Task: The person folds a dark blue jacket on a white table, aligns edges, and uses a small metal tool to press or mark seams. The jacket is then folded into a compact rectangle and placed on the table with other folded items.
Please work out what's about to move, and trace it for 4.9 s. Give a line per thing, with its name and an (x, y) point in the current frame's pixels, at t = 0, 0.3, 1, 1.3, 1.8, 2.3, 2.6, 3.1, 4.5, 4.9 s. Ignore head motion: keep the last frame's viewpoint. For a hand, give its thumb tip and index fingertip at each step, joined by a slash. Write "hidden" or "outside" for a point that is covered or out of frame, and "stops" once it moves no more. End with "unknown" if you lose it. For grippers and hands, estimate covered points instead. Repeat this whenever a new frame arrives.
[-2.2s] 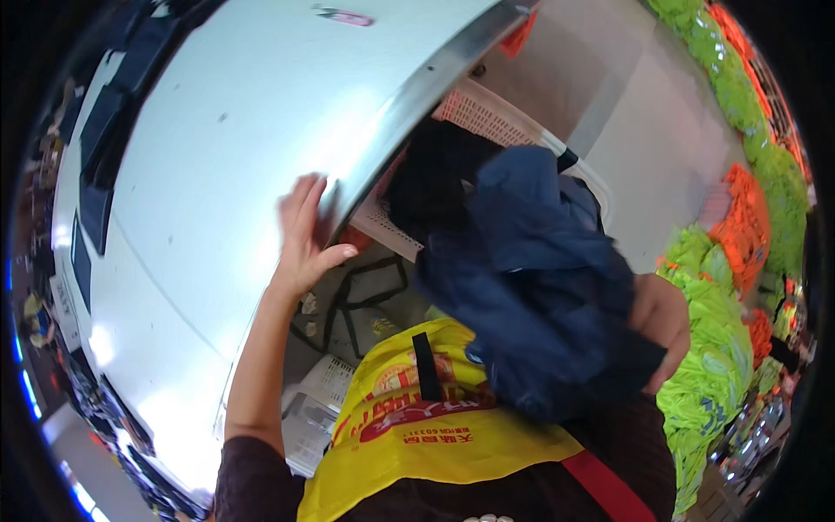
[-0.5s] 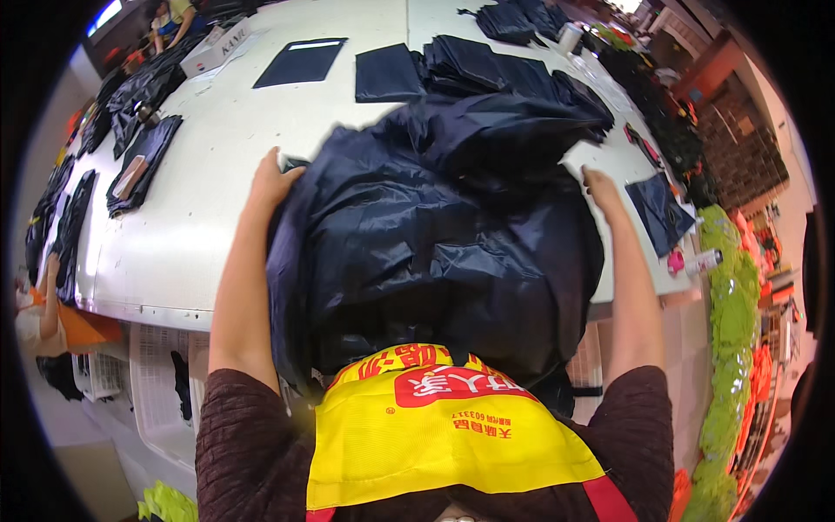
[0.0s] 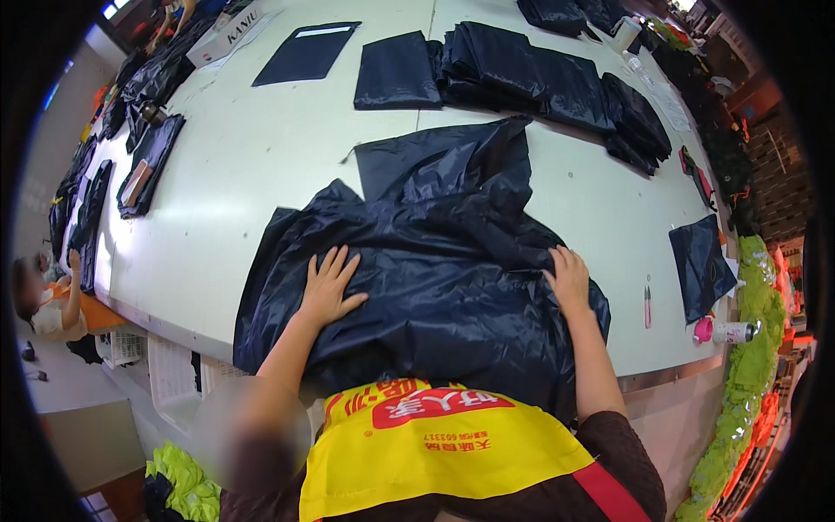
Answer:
dark blue jacket: (424, 281) (423, 259) (403, 269) (411, 273) (404, 283) (418, 280) (422, 277) (424, 283) (409, 275) (386, 274)
pink-handled metal thread snips: (647, 303) (647, 303) (647, 303) (647, 303) (647, 303) (647, 303) (647, 303) (647, 303) (422, 194) (594, 208)
left hand: (364, 295)/(355, 255) (419, 255)/(417, 233) (438, 257)/(438, 215) (380, 350)/(388, 316) (358, 353)/(334, 364) (416, 241)/(392, 192) (423, 207)/(423, 190) (406, 191)/(406, 192) (407, 194)/(405, 196) (306, 277)/(302, 288)
right hand: (544, 270)/(554, 248) (524, 144)/(528, 166) (488, 258)/(475, 254) (521, 269)/(538, 228) (537, 226)/(539, 209) (445, 223)/(460, 181) (445, 226)/(461, 185) (463, 214)/(474, 179) (423, 203)/(438, 200) (592, 213)/(594, 212)

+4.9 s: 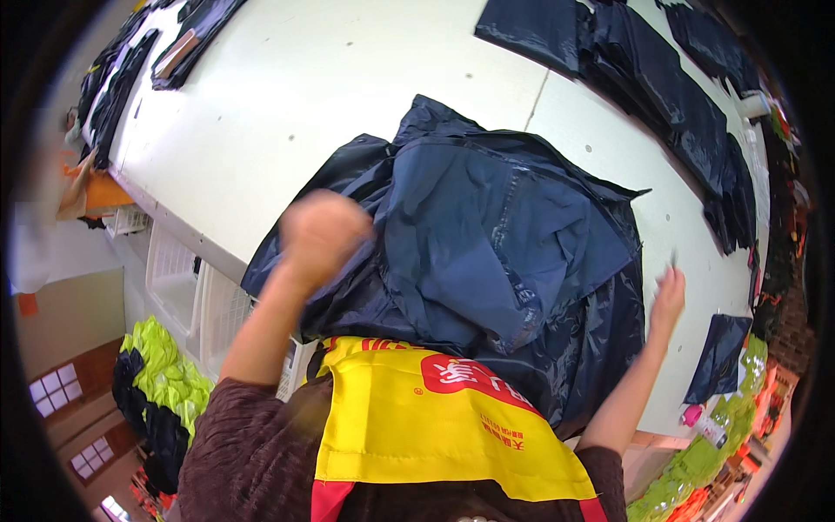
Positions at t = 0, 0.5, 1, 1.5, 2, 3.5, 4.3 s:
dark blue jacket: (463, 254) (463, 255) (451, 235) (507, 258) (479, 249) (463, 243) (475, 246)
pink-handled metal thread snips: (673, 266) (671, 273) (506, 130) (486, 128) (592, 203) (506, 115) (555, 99)
left hand: (362, 224)/(352, 232) (414, 161)/(423, 161) (434, 162)/(430, 141) (419, 169)/(417, 150) (446, 172)/(445, 150) (455, 164)/(449, 132) (475, 138)/(473, 130)
right hand: (670, 271)/(669, 267) (666, 264)/(666, 261) (490, 147)/(491, 140) (461, 132)/(473, 132) (554, 202)/(551, 204) (482, 134)/(484, 134) (530, 109)/(521, 119)

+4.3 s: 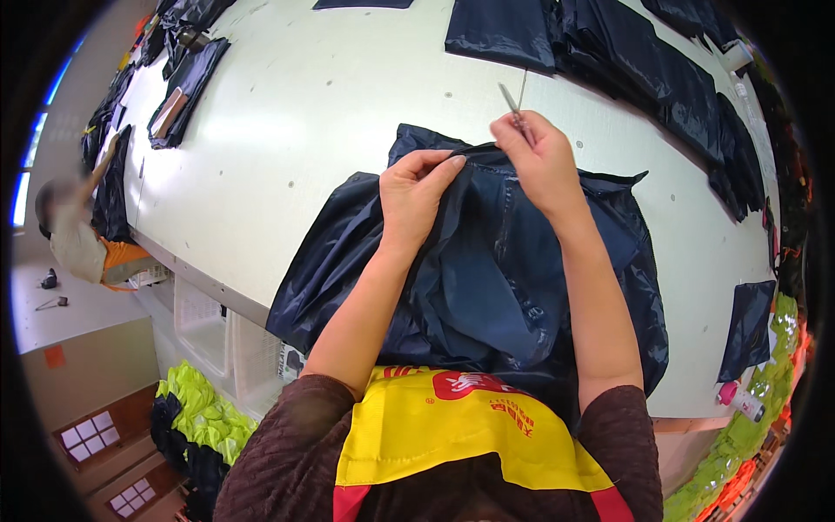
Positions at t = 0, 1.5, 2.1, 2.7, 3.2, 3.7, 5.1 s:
dark blue jacket: (476, 268) (512, 284) (510, 295) (484, 312) (473, 318) (481, 303) (488, 297)
pink-handled metal thread snips: (517, 115) (685, 287) (684, 308) stops
left hand: (457, 163)/(454, 155) (379, 164)/(370, 148) (507, 312)/(526, 298) (469, 298)/(476, 278) (457, 331)/(453, 322) (441, 294)/(418, 291) (451, 358)/(458, 345)
right hand: (502, 125)/(497, 136) (685, 287)/(692, 285) (547, 301)/(545, 299) (639, 300)/(632, 287) (625, 300)/(626, 298) (498, 316)/(497, 321) (589, 291)/(612, 282)

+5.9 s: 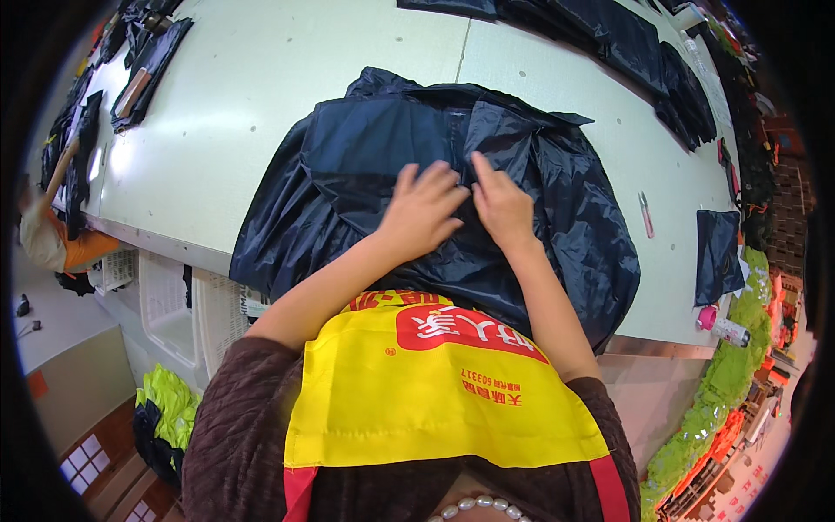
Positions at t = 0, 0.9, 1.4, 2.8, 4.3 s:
left hand: (451, 224)/(458, 189) (433, 192)/(445, 168) (445, 185)/(452, 159) (430, 181)/(416, 169) (449, 197)/(450, 184)
right hand: (483, 190)/(481, 157) (463, 185)/(468, 152) (461, 176)/(466, 152) (480, 211)/(474, 175) (470, 194)/(470, 187)

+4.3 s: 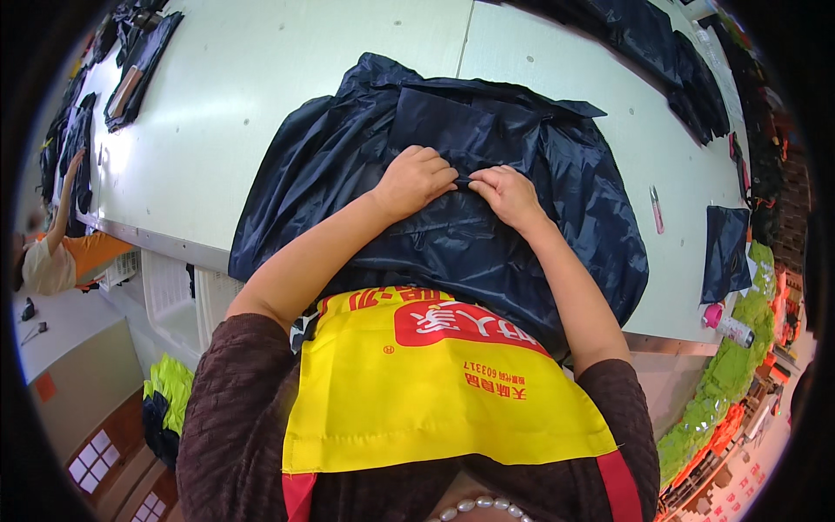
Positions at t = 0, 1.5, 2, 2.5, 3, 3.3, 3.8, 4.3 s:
dark blue jacket: (444, 198) (448, 194) (439, 187) (424, 181) (442, 181) (449, 177) (459, 178) (467, 171)
left hand: (452, 188)/(453, 174) (461, 130)/(467, 114) (455, 109)/(456, 86) (454, 109)/(456, 91) (463, 79)/(458, 74) (465, 76)/(458, 74) (527, 93)/(518, 90) (525, 99)/(530, 79)
right hand: (474, 185)/(474, 177) (483, 132)/(485, 120) (484, 108)/(493, 105) (425, 64)/(424, 61) (496, 72)/(495, 68) (533, 90)/(541, 91) (536, 84)/(539, 84) (558, 86)/(561, 73)

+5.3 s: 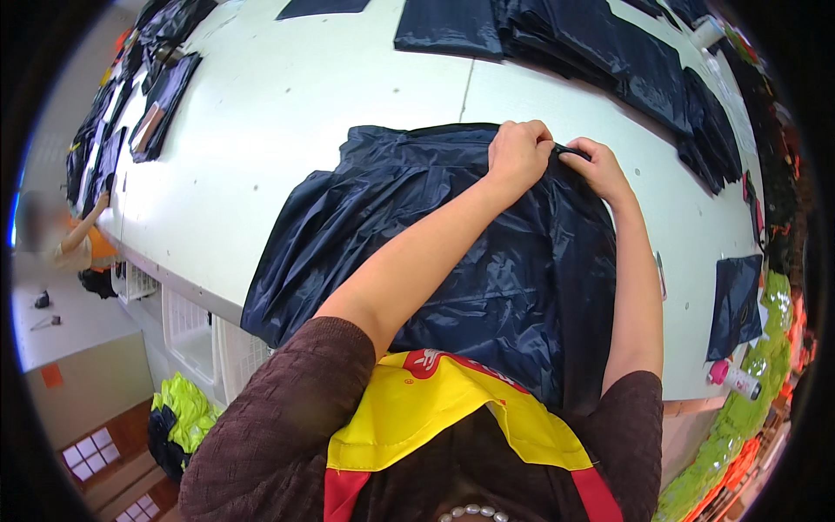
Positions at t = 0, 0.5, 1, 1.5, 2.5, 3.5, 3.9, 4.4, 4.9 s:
dark blue jacket: (444, 258) (439, 253) (460, 257) (431, 262) (407, 404) (445, 229) (423, 242) (412, 261) (398, 280)
pink-handled metal thread snips: (660, 274) (660, 274) (660, 274) (655, 290) (687, 447) (534, 348) (448, 358) (373, 324) (384, 361)
left hand: (543, 141)/(538, 138) (358, 137)/(340, 134) (341, 167)/(330, 173) (330, 190)/(323, 185) (237, 385)/(228, 346) (299, 288)/(295, 256) (291, 276)/(310, 260) (348, 326)/(368, 312) (371, 327)/(378, 325)
right hand: (564, 157)/(565, 156) (558, 141)/(557, 142) (659, 209)/(663, 209) (662, 278)/(663, 275) (671, 428)/(690, 393) (542, 329)/(545, 318) (463, 324)/(461, 312) (383, 306)/(385, 295) (407, 330)/(409, 320)

